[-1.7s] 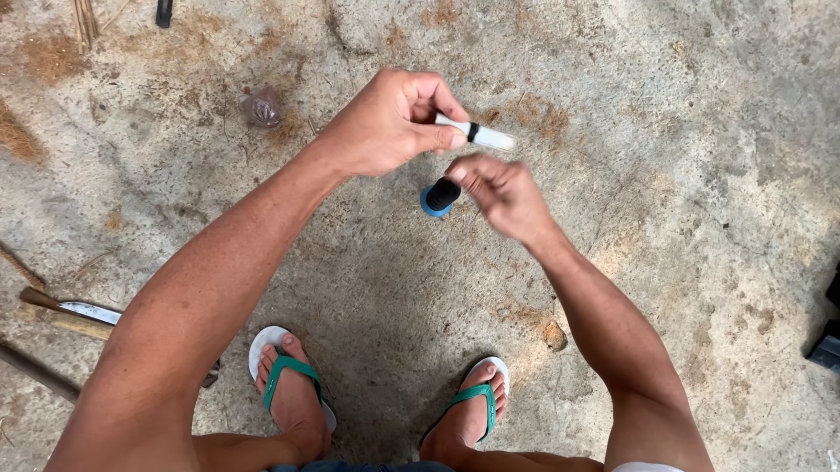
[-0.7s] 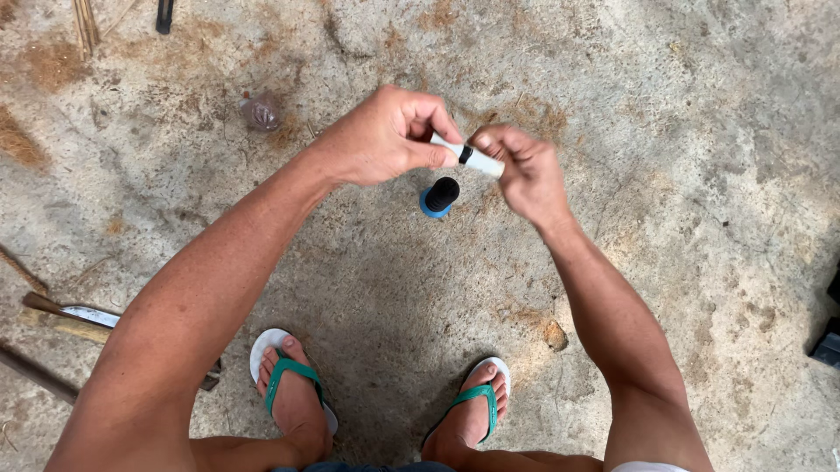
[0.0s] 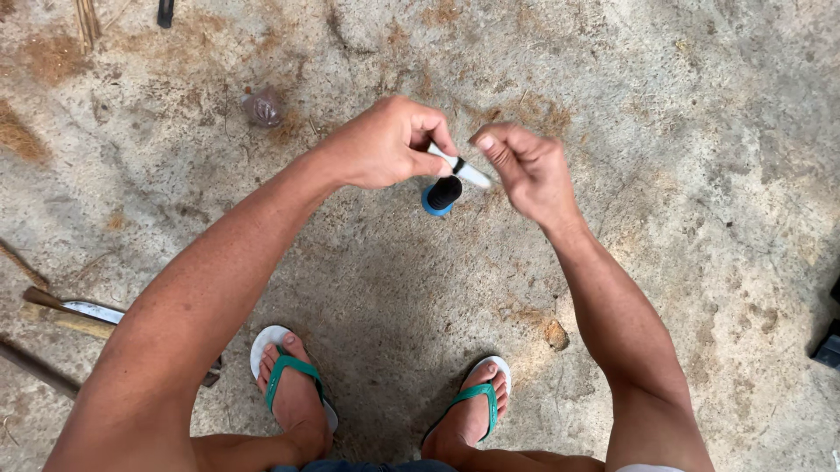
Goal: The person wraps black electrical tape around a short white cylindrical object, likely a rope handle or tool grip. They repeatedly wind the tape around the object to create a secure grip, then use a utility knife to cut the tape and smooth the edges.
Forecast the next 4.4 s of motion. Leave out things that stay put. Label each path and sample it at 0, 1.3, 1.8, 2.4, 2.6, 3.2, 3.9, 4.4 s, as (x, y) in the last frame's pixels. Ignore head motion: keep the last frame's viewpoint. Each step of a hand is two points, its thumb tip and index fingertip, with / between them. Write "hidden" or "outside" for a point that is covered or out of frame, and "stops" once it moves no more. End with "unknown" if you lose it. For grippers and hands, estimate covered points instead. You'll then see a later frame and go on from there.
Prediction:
short white cylinder with black band: (459, 165) (467, 134) (444, 144) (465, 142) (446, 155) (470, 170) (413, 175) (352, 271)
long thin bamboo stick: hidden hidden hidden hidden hidden (466, 65) (466, 65) (475, 79)
left hand: (445, 162)/(445, 157) (447, 144)/(451, 139) (441, 152)/(441, 148) (448, 148)/(451, 143) (440, 158)/(441, 150) (455, 172)/(461, 163) (404, 185)/(415, 171) (349, 276)/(357, 267)
right hand: (480, 152)/(468, 155) (457, 175)/(451, 179) (455, 178)/(446, 180) (459, 161)/(451, 162) (460, 163)/(455, 163) (471, 170)/(462, 170) (435, 180)/(437, 173) (461, 89)/(452, 76)

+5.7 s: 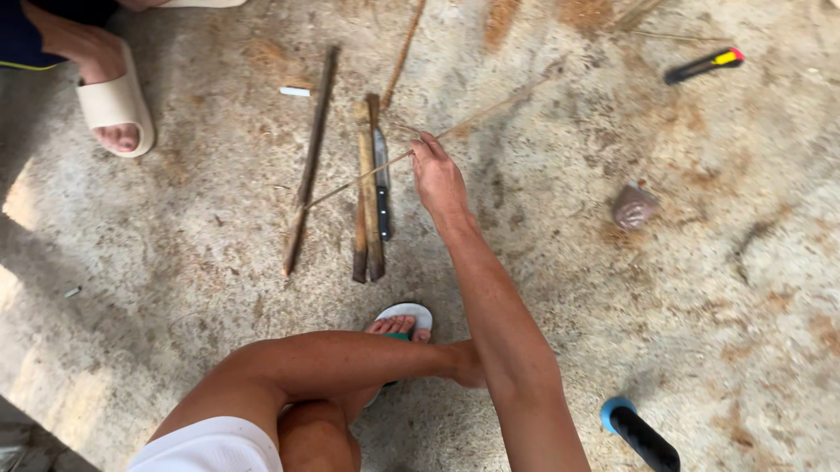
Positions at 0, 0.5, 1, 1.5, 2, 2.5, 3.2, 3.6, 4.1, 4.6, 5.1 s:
short white cylinder with black band: hidden hidden (581, 345) (768, 426) outside outside outside outside outside outside outside
left hand: (504, 382)/(511, 376) (511, 373)/(521, 358) (572, 348)/(581, 346) (758, 427)/(770, 426) outside outside outside outside outside outside outside
right hand: (414, 158)/(413, 143) (416, 172)/(406, 139) (593, 241)/(592, 229) outside/(766, 430) outside outside outside outside outside outside outside

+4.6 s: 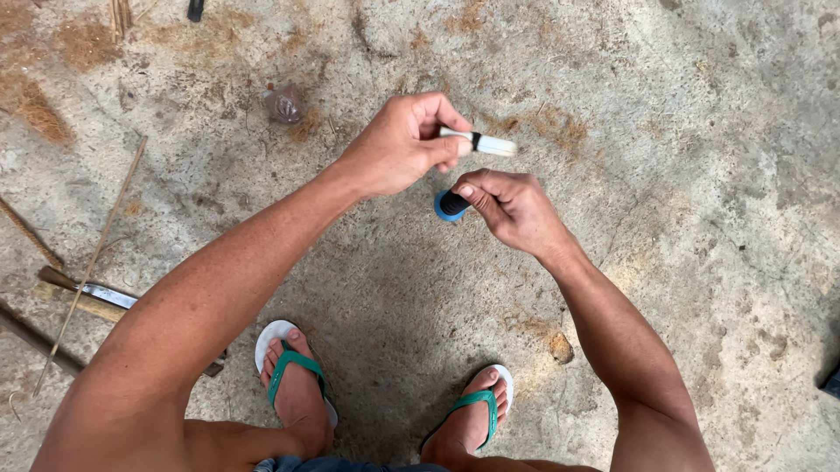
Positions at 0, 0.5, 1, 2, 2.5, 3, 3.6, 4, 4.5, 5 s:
short white cylinder with black band: (476, 140) (461, 152) (473, 178) (480, 156) (466, 144) (459, 166) (475, 145) (474, 151) (455, 156) (464, 173)
left hand: (462, 148)/(465, 143) (453, 161)/(452, 156) (459, 173)/(459, 168) (464, 160)/(461, 158) (457, 152)/(454, 149) (449, 167)/(448, 162) (459, 151)/(459, 147) (460, 155)/(460, 152) (447, 162)/(444, 158) (452, 173)/(451, 167)
right hand: (470, 186)/(460, 191) (478, 175)/(468, 183) (489, 167)/(479, 172) (478, 183)/(468, 184) (462, 200)/(455, 203) (482, 173)/(472, 180) (463, 195)/(455, 199) (465, 193)/(458, 199) (470, 185)/(461, 196) (488, 162)/(477, 170)

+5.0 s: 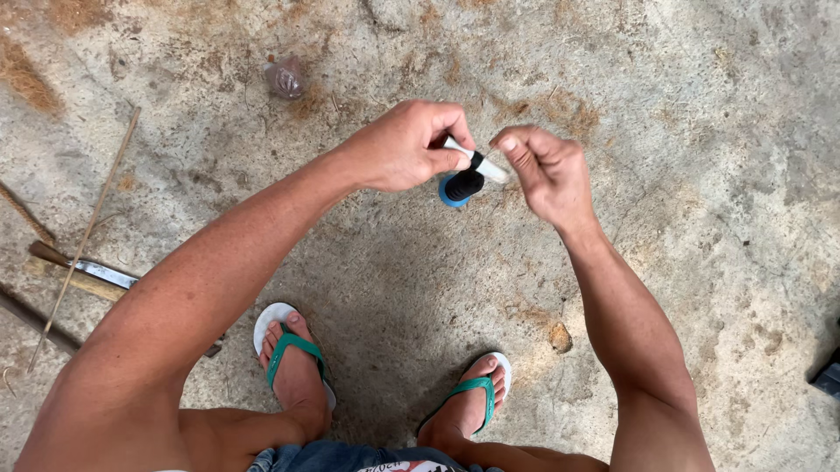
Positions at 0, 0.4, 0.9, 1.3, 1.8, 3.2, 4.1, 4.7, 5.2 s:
short white cylinder with black band: (476, 160) (483, 164) (493, 142) (491, 139) (485, 134) (503, 122) (494, 167) (488, 137) (494, 137)
left hand: (464, 160)/(463, 153) (469, 162)/(466, 156) (475, 147)/(473, 143) (475, 142)/(474, 139) (473, 140)/(470, 136) (494, 138)/(514, 103) (477, 171)/(494, 158) (475, 149)/(505, 120) (482, 147)/(507, 125)
right hand: (501, 149)/(489, 158) (501, 154)/(492, 160) (485, 172)/(476, 173) (480, 175)/(472, 179) (478, 179)/(471, 180) (520, 131)/(507, 130) (515, 151)/(507, 150) (494, 156)/(486, 159) (507, 147)/(492, 155)

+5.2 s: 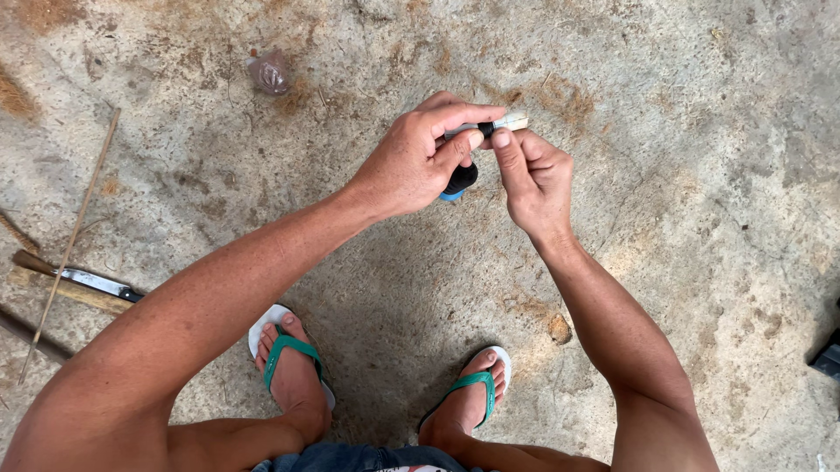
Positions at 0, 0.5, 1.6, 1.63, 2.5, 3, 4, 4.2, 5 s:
short white cylinder with black band: (487, 128) (471, 120) (478, 151) (476, 148) (481, 139) (466, 131) (481, 165) (463, 134) (465, 134)
left hand: (475, 140)/(501, 116) (462, 136)/(476, 103) (462, 152)/(473, 142) (460, 150)/(469, 140) (461, 144)/(468, 137) (455, 136)/(461, 128) (465, 161)/(469, 155) (455, 139)/(457, 134) (456, 138)/(459, 132)
right hand: (501, 138)/(485, 147) (480, 155)/(476, 150) (464, 182)/(453, 181) (460, 185)/(451, 182) (470, 172)/(461, 176) (460, 187)/(453, 191) (491, 146)/(483, 156) (461, 184)/(457, 187) (464, 176)/(456, 181)

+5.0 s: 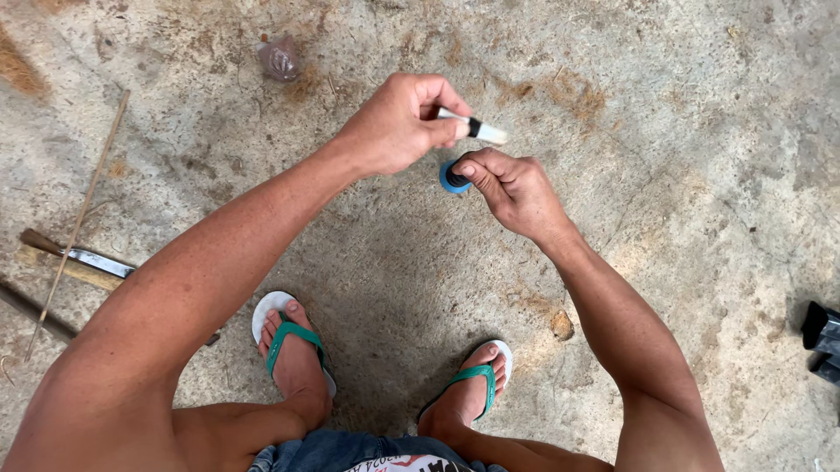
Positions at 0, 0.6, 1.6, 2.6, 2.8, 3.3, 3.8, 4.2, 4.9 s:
short white cylinder with black band: (472, 127) (479, 164) (479, 146) (483, 162) (493, 134) (471, 125) (467, 129) (478, 127) (492, 158)
left hand: (464, 132)/(467, 126) (465, 161)/(466, 155) (470, 136)/(468, 130) (471, 155)/(470, 149) (475, 131)/(474, 126) (462, 128)/(460, 125) (457, 130)/(455, 127) (463, 127)/(462, 124) (470, 155)/(469, 150)
right hand: (470, 171)/(462, 175) (494, 144)/(486, 149) (469, 169)/(462, 168) (497, 145)/(489, 150) (478, 166)/(472, 167) (461, 179)/(454, 181) (466, 173)/(457, 177) (458, 184)/(452, 188) (498, 140)/(488, 144)

